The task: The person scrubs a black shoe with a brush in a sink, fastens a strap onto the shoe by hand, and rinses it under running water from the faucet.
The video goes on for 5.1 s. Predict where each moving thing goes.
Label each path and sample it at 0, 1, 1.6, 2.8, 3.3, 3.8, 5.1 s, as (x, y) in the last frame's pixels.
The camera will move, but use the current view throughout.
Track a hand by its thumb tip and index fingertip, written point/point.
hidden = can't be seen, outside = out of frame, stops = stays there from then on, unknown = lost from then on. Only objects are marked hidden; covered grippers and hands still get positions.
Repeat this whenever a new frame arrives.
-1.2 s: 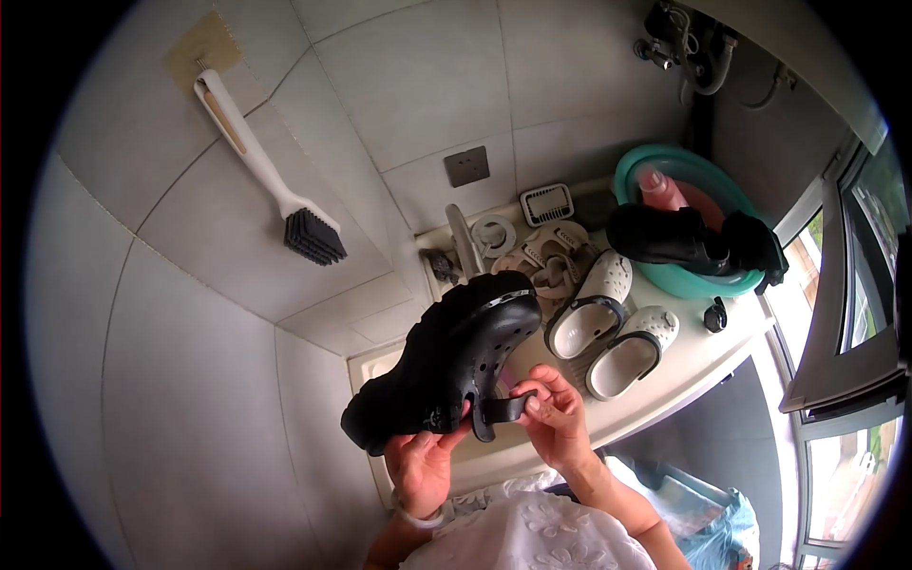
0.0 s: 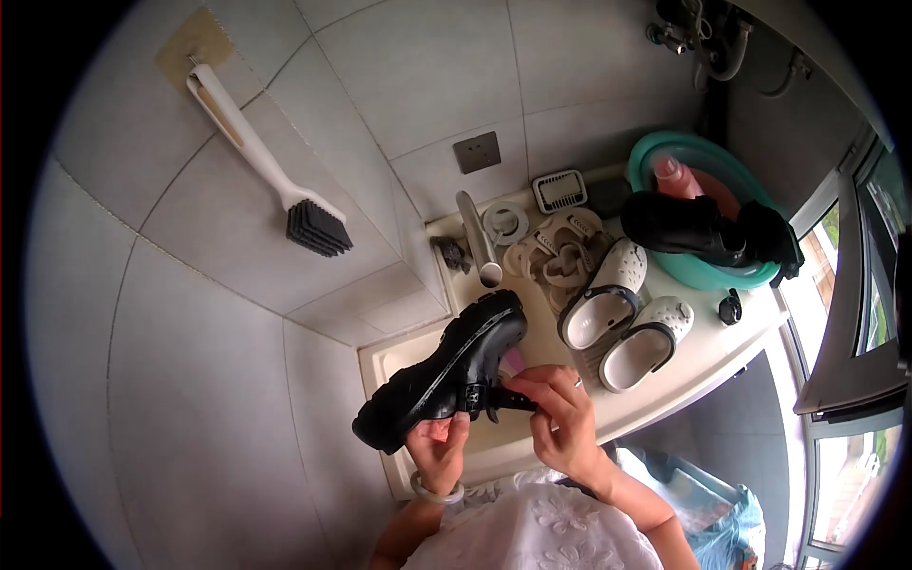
black chunky shoe with strap: (442, 373) (462, 378) (447, 378) (444, 379) (445, 378) (470, 369) (501, 336)
right hand: (539, 409)/(517, 379) (499, 429)/(505, 405) (493, 404)/(502, 394) (471, 405)/(486, 397) (481, 389)/(492, 388) (513, 246)/(517, 238) (501, 231)/(503, 234)

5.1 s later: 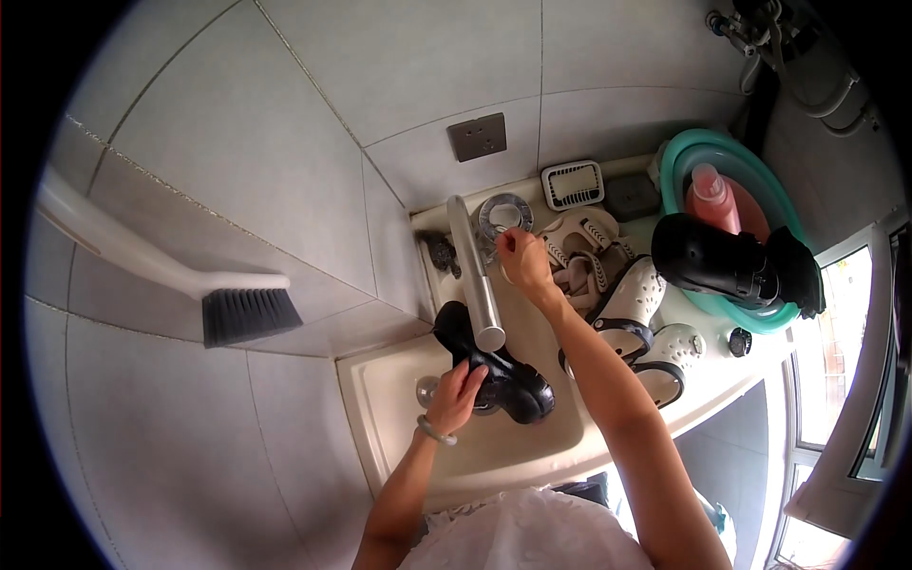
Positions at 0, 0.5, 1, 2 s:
black chunky shoe with strap: (496, 373) (497, 373) (502, 365) (502, 348)
left hand: (483, 369)/(474, 380) (484, 365)/(475, 376) (487, 357)/(481, 366) (495, 324)/(485, 327)
right hand: (502, 238)/(504, 241) (503, 238)/(506, 239) (503, 240)/(505, 242) (523, 339)/(528, 318)

